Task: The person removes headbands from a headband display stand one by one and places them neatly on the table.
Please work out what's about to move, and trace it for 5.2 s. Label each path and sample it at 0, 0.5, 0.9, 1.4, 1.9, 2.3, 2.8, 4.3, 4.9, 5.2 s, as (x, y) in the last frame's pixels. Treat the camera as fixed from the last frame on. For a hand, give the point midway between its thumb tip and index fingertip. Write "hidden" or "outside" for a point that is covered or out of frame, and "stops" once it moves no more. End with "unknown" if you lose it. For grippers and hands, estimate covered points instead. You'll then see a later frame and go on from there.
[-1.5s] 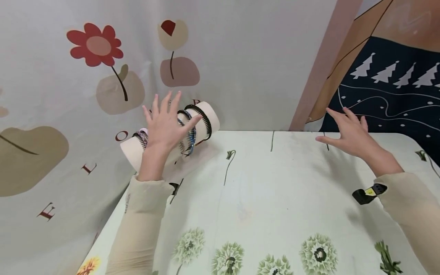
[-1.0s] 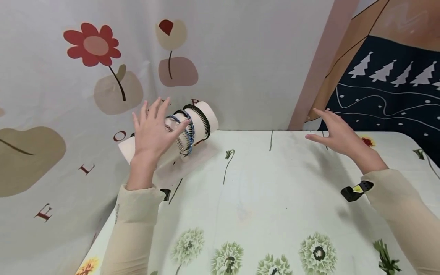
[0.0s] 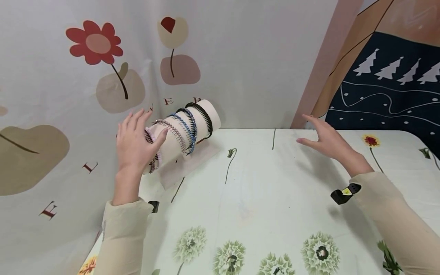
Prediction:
left hand: (151, 121) (143, 126) (135, 130) (131, 136) (129, 139) stops

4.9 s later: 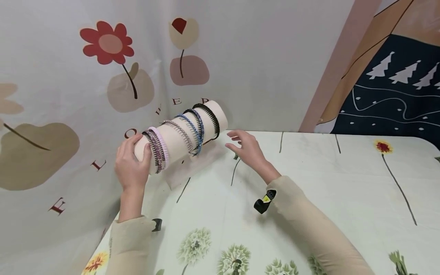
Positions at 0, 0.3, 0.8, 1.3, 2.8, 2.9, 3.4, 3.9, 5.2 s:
black toothed headband: (212, 118) (212, 118) (212, 118) (213, 118) (224, 112) (225, 112) (226, 112) (231, 110) (246, 120)
left hand: (136, 140) (137, 139) (137, 140) (137, 140) (132, 142) (132, 142) (131, 147) stops
right hand: (220, 140) (217, 138) (214, 135) (212, 133) (227, 123) (229, 123) (232, 119) (239, 119) (254, 128)

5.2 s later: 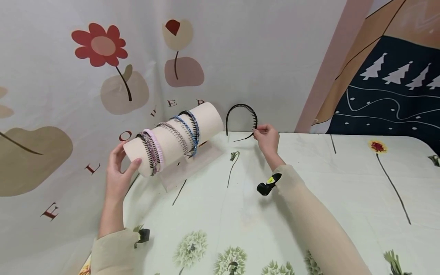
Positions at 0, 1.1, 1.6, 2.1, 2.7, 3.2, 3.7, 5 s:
black toothed headband: (241, 121) (250, 134) (253, 139) (255, 141) stops
right hand: (250, 129) (260, 134) (264, 135) (267, 136) stops

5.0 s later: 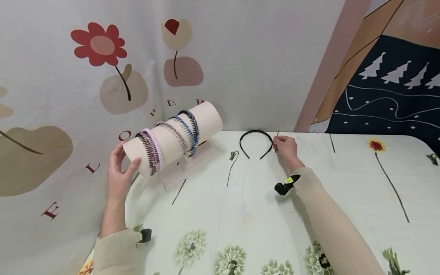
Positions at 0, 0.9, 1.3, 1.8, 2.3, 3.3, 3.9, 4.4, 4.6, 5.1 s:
right hand: (269, 138) (269, 138) (269, 137) (267, 138) (262, 139) (247, 142) (236, 142) (226, 142) (221, 142) (203, 143)

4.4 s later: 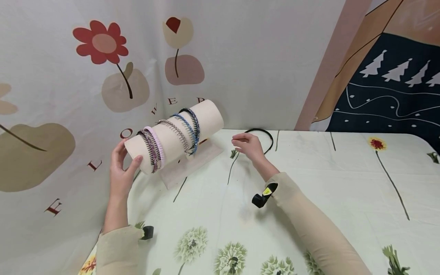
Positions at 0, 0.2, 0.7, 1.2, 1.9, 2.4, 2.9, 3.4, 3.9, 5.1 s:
black headband with blue-silver beads: (195, 121) (195, 121) (195, 121) (195, 121) (189, 123) (190, 123) (195, 122) (202, 120) (209, 117) (218, 115)
right hand: (227, 140) (222, 140) (204, 142) (189, 145) (187, 145) (190, 146) (192, 140) (200, 135) (208, 129) (219, 121)

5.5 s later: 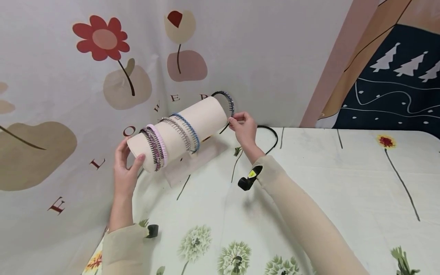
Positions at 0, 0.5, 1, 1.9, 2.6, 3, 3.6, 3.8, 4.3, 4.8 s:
black headband with blue-silver beads: (223, 110) (226, 107) (232, 106) (244, 113) (254, 119) (257, 122) (261, 125) (263, 126) (267, 128) (271, 129)
right hand: (225, 118) (229, 114) (237, 112) (252, 120) (263, 126) (266, 128) (271, 131) (272, 132) (277, 133) (281, 134)

